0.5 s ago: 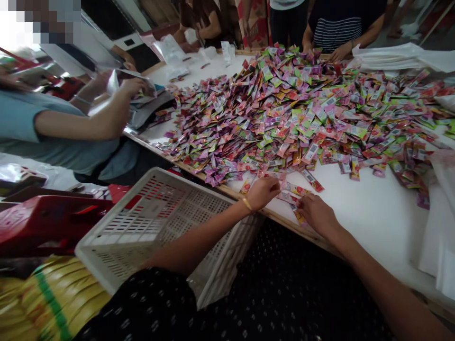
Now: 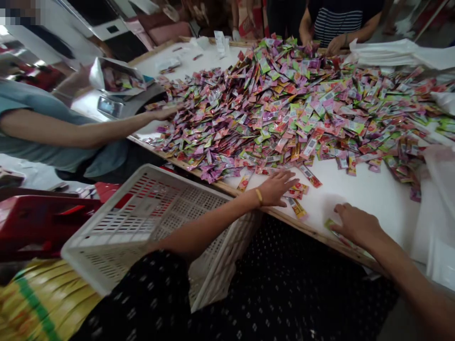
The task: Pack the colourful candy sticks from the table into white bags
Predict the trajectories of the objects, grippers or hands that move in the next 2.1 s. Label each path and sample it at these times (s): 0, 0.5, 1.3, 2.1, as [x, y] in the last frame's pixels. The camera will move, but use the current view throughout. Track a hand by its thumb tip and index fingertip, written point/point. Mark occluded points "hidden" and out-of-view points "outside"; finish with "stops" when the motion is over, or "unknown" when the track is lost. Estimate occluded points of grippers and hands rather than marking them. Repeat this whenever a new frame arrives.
green candy stick: [343, 236] [336, 187] hidden hidden
left hand: [287, 206]/[298, 184] [302, 177]/[305, 172] [325, 178]/[320, 178] [319, 184]/[316, 183]
right hand: [331, 222]/[334, 214] [333, 185]/[336, 186] [336, 169]/[340, 161] [376, 220]/[371, 200]

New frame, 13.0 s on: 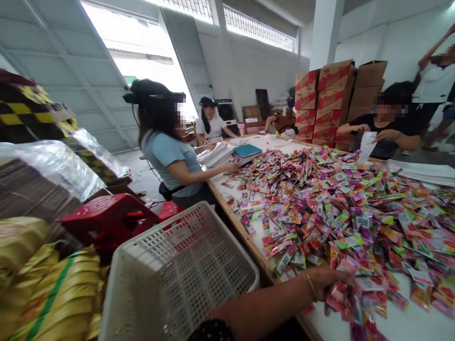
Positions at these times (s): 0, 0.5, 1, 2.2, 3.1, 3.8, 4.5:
bunch of colourful candy sticks: [343, 296] [319, 285] hidden [320, 277] [354, 301] outside outside
left hand: [353, 283]/[354, 293] [332, 276]/[335, 280] unknown

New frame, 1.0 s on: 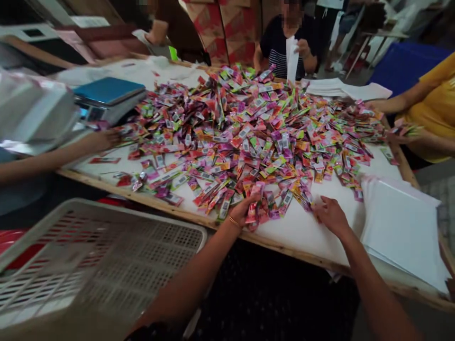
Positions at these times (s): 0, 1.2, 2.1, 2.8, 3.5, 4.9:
bunch of colourful candy sticks: hidden [253, 206] [278, 208] [344, 220] [327, 204] [240, 185]
right hand: [310, 205]/[316, 196] [302, 194]/[313, 190] [312, 206]/[316, 200] [337, 209]/[334, 207] [337, 183]/[317, 185] [283, 200]/[286, 203]

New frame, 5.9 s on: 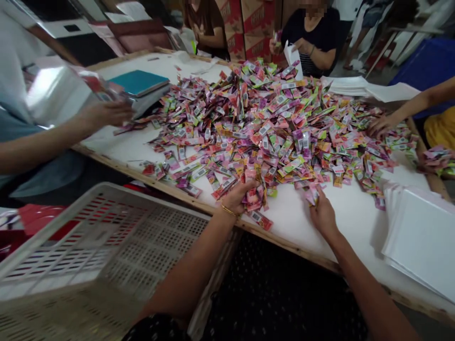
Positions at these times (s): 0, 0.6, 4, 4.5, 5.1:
bunch of colourful candy sticks: [252, 189] [260, 182] [312, 202] [315, 184] [339, 167]
white bag: hidden hidden [343, 275] [349, 241] [344, 230]
left hand: [261, 184]/[260, 184] [269, 186]/[266, 185] [322, 219]/[314, 198] [330, 201]/[310, 170] [347, 197]/[341, 154]
right hand: [311, 203]/[313, 187] [290, 174]/[291, 167] [317, 205]/[313, 207] [332, 180]/[324, 181] [348, 174]/[341, 159]

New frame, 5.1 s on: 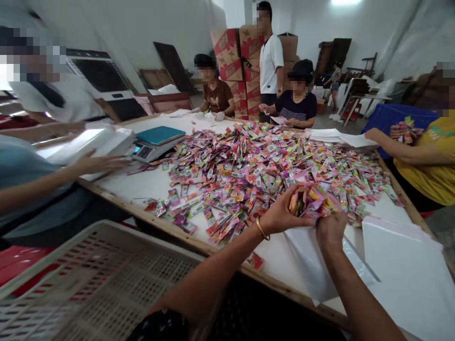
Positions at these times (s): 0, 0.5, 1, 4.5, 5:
bunch of colourful candy sticks: [311, 202] [311, 203] [301, 203] hidden hidden
white bag: [326, 260] [322, 253] [319, 246] [313, 246] [318, 255]
left hand: [317, 226]/[312, 192] [321, 222]/[314, 200] [313, 212]/[305, 208] unknown

